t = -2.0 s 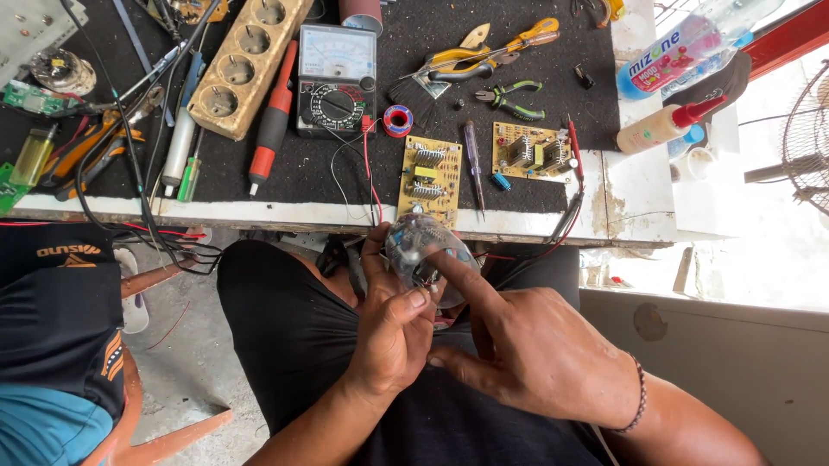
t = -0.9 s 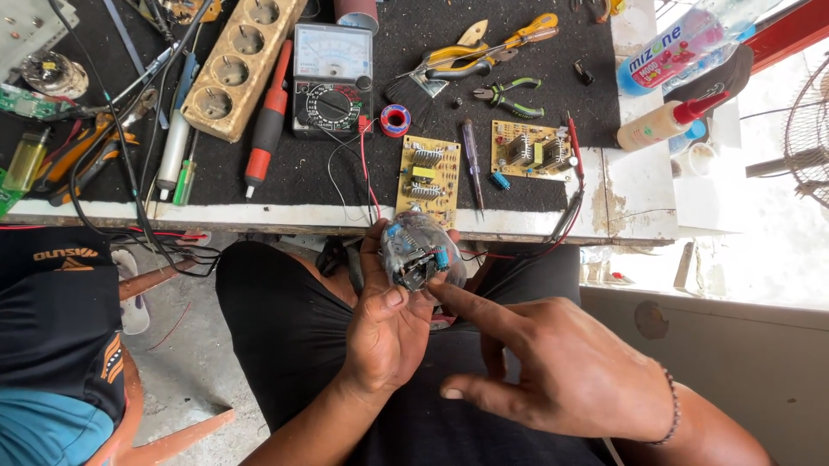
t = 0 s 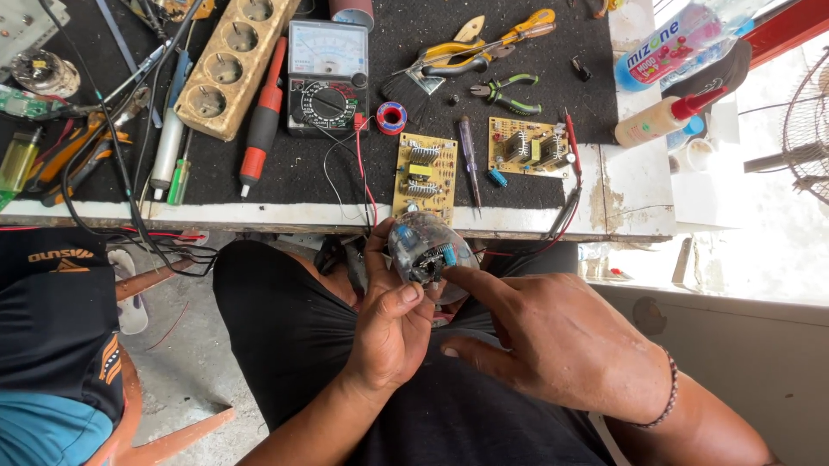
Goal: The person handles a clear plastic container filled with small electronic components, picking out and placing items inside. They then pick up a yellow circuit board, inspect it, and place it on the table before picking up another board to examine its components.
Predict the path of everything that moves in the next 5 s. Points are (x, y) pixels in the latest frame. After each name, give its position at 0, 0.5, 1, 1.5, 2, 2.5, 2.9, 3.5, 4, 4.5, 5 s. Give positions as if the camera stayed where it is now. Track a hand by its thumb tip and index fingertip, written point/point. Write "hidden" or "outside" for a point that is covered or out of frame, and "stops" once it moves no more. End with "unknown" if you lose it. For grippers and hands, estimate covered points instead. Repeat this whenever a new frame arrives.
left hand: (415, 291)/(393, 222) (417, 293)/(396, 223) (417, 298)/(388, 223) (415, 295)/(386, 220) (411, 290)/(386, 220) (407, 266)/(385, 223) (397, 258)/(384, 216) (403, 258)/(397, 222) (404, 262)/(395, 223) (406, 258)/(398, 219) (400, 252)/(388, 217)
right hand: (449, 351)/(445, 273) (463, 297)/(441, 250) (450, 269)/(443, 261) (438, 281)/(436, 267) (438, 274)/(444, 262) (436, 279)/(443, 273) (432, 273)/(441, 271) (428, 264)/(434, 259) (444, 282)/(433, 286) (442, 274)/(442, 274) (441, 270)/(442, 276)

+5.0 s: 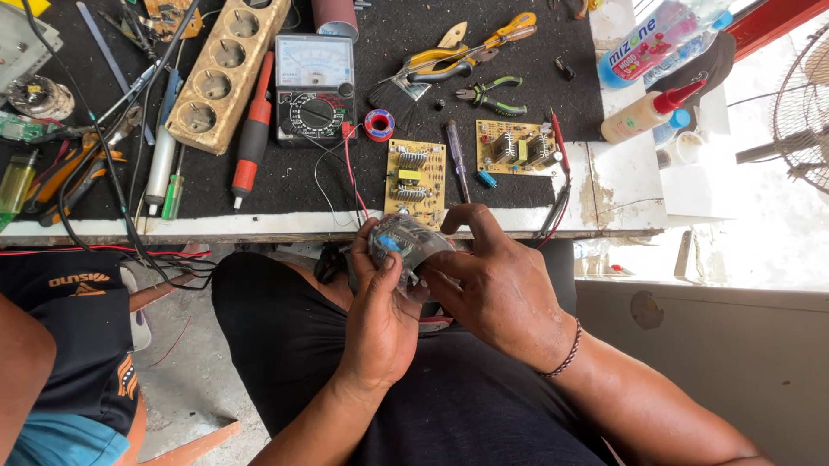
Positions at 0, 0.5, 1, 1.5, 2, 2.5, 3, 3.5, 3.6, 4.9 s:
small dark capacitor: hidden hidden hidden hidden (457, 255) (474, 244) (470, 244) (470, 243) (470, 242) hidden
left hand: (391, 256)/(379, 222) (395, 263)/(386, 228) (393, 258)/(387, 222) (399, 255)/(397, 224) (381, 249)/(393, 235) (385, 254)/(392, 235) (385, 255)/(390, 230) (382, 257)/(387, 232) (382, 256)/(387, 232) (376, 245)/(391, 225)
right hand: (432, 271)/(433, 278) (428, 286)/(432, 280) (428, 280)/(428, 278) (441, 278)/(430, 276) (450, 269)/(451, 252) (482, 256)/(477, 234) (475, 260)/(476, 234) (474, 259)/(474, 234) (475, 258)/(475, 233) (485, 250)/(483, 246)

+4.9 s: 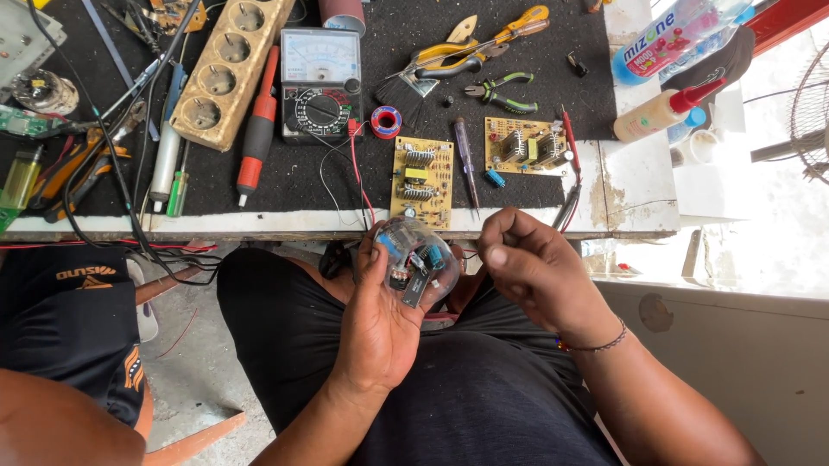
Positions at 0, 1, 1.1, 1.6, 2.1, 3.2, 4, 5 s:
clear plastic container of components: (416, 260) (430, 250) (417, 246) (430, 238) (431, 238) (447, 241) (434, 248) (436, 245)
left hand: (380, 248)/(396, 228) (389, 242)/(421, 212) (375, 239)/(415, 209) (397, 237)/(400, 212) (398, 240)/(399, 213) (365, 201)/(404, 172) (386, 207)/(419, 208) (396, 205)/(421, 204)
right hand: (491, 255)/(490, 251) (480, 270)/(475, 221) (486, 268)/(480, 220) (477, 266)/(468, 213) (472, 273)/(467, 213) (477, 285)/(461, 219) (452, 296)/(456, 206) (484, 249)/(454, 213)

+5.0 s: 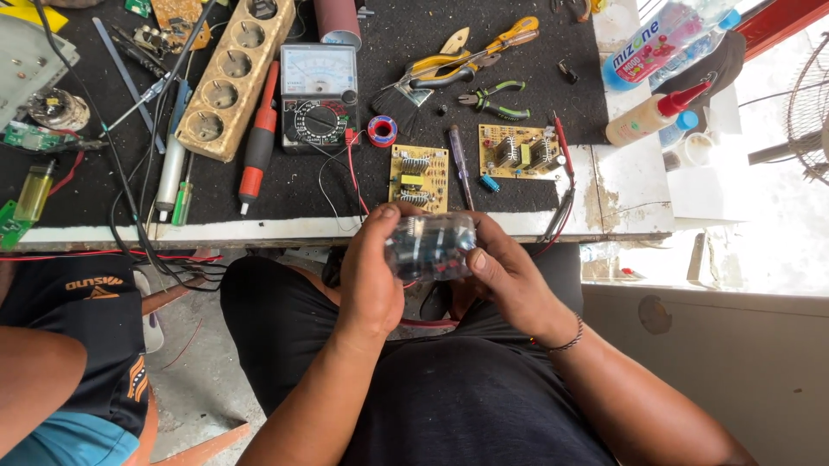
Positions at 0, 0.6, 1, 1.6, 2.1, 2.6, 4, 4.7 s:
clear plastic container of components: (431, 247) (438, 262) (443, 266) (440, 269) (458, 282) (464, 308) (448, 310) (452, 300)
left hand: (392, 208)/(416, 207) (422, 203)/(422, 188) (407, 208)/(432, 185) (359, 236)/(431, 195) (486, 334)/(460, 219) (469, 320)/(455, 259) (453, 335)/(447, 260) (454, 329)/(449, 250)
right hand: (478, 250)/(449, 216) (454, 240)/(414, 272) (465, 241)/(419, 274) (474, 243)/(423, 281) (485, 245)/(435, 275) (487, 262)/(455, 264) (494, 306)/(468, 302) (507, 289)/(486, 291)

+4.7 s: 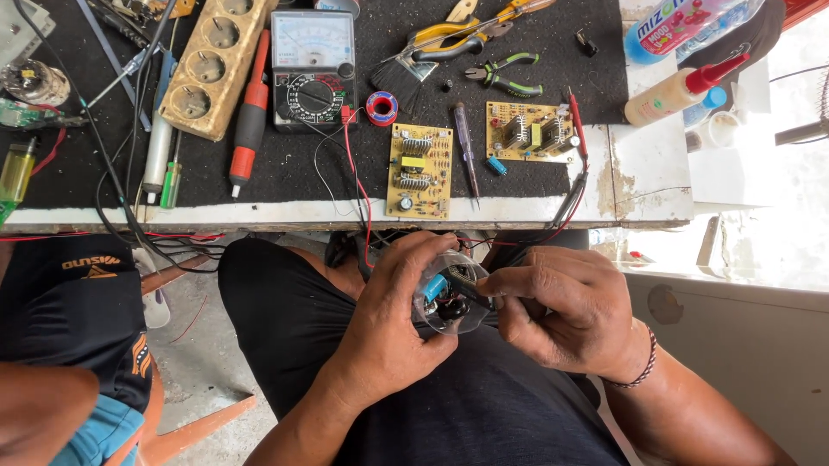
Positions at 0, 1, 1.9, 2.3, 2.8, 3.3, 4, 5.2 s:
clear plastic container of components: (451, 294) (451, 294) (457, 297) (463, 302) (453, 299) (448, 278) (442, 273) outside
left hand: (453, 323)/(448, 241) (457, 319)/(450, 242) (459, 325)/(459, 250) (449, 336)/(467, 259) (450, 330)/(458, 251) (451, 309)/(442, 238) (450, 303)/(435, 236) (365, 155)/(363, 149)
right hand: (509, 287)/(486, 289) (506, 285)/(465, 278) (458, 363)/(436, 286) (456, 378)/(455, 309) (455, 378)/(448, 278) (530, 283)/(483, 247) (572, 165)/(482, 172) outside

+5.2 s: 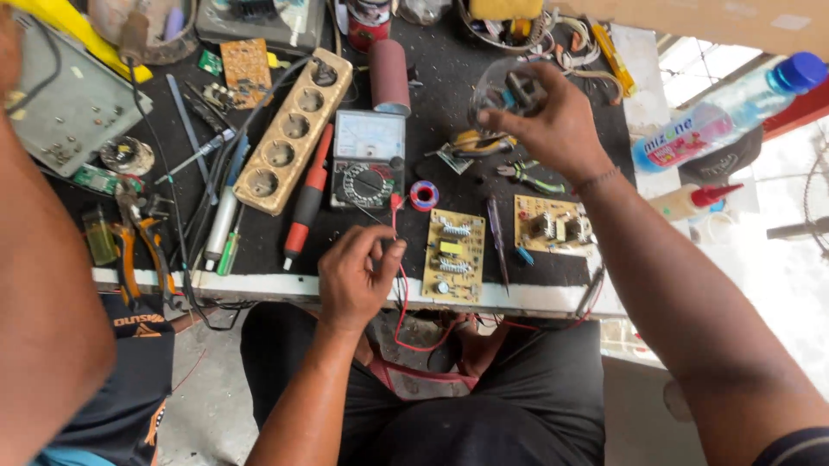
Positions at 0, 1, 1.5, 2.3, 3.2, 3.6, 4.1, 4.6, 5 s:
clear plastic container of components: (508, 93) (437, 56) (437, 56) (437, 56) (437, 56) (437, 56) hidden hidden hidden
yellow circuit board with heat sinks: (553, 227) (553, 227) (553, 227) (553, 227) (571, 204) (562, 323) (484, 423) (487, 449) (483, 444)
small dark capacitor: hidden hidden (455, 107) (435, 117) (435, 117) (435, 117) hidden hidden hidden
left hand: (401, 246)/(396, 237) (363, 240)/(370, 234) (361, 238)/(370, 233) (360, 235)/(370, 235) (358, 243)/(369, 242) (373, 278)/(371, 270) (467, 430)/(478, 441) outside/(499, 427) (495, 460)/(477, 398)
right hand: (482, 117)/(515, 75) (451, 111)/(438, 112) (447, 113)/(439, 103) (526, 157)/(511, 152) (564, 228)/(579, 192) (562, 354)/(584, 318) outside/(501, 418) (574, 401)/(576, 370) (578, 390)/(564, 367)

